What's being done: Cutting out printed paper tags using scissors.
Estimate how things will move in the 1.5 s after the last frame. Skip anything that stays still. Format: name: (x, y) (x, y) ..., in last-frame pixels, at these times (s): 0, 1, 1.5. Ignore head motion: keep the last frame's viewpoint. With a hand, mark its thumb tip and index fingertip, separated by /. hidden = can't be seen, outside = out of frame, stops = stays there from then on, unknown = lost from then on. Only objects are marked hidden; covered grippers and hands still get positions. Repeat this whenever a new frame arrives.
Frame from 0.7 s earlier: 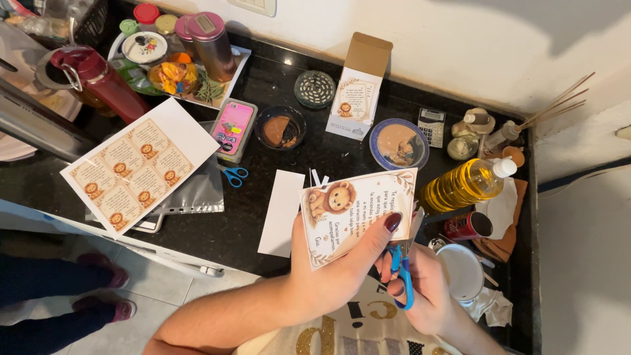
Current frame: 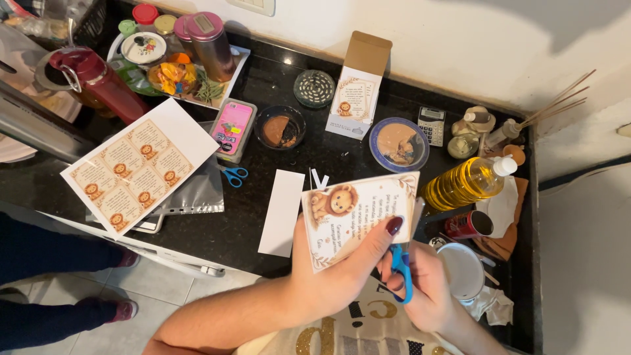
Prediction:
printed lion paper tag: (359, 218) (364, 225) (368, 230)
left hand: (386, 224)/(394, 219) (396, 231)/(401, 229) (396, 238)/(400, 230)
right hand: (390, 277)/(390, 274) (389, 272)/(393, 269) (397, 269)/(393, 261)

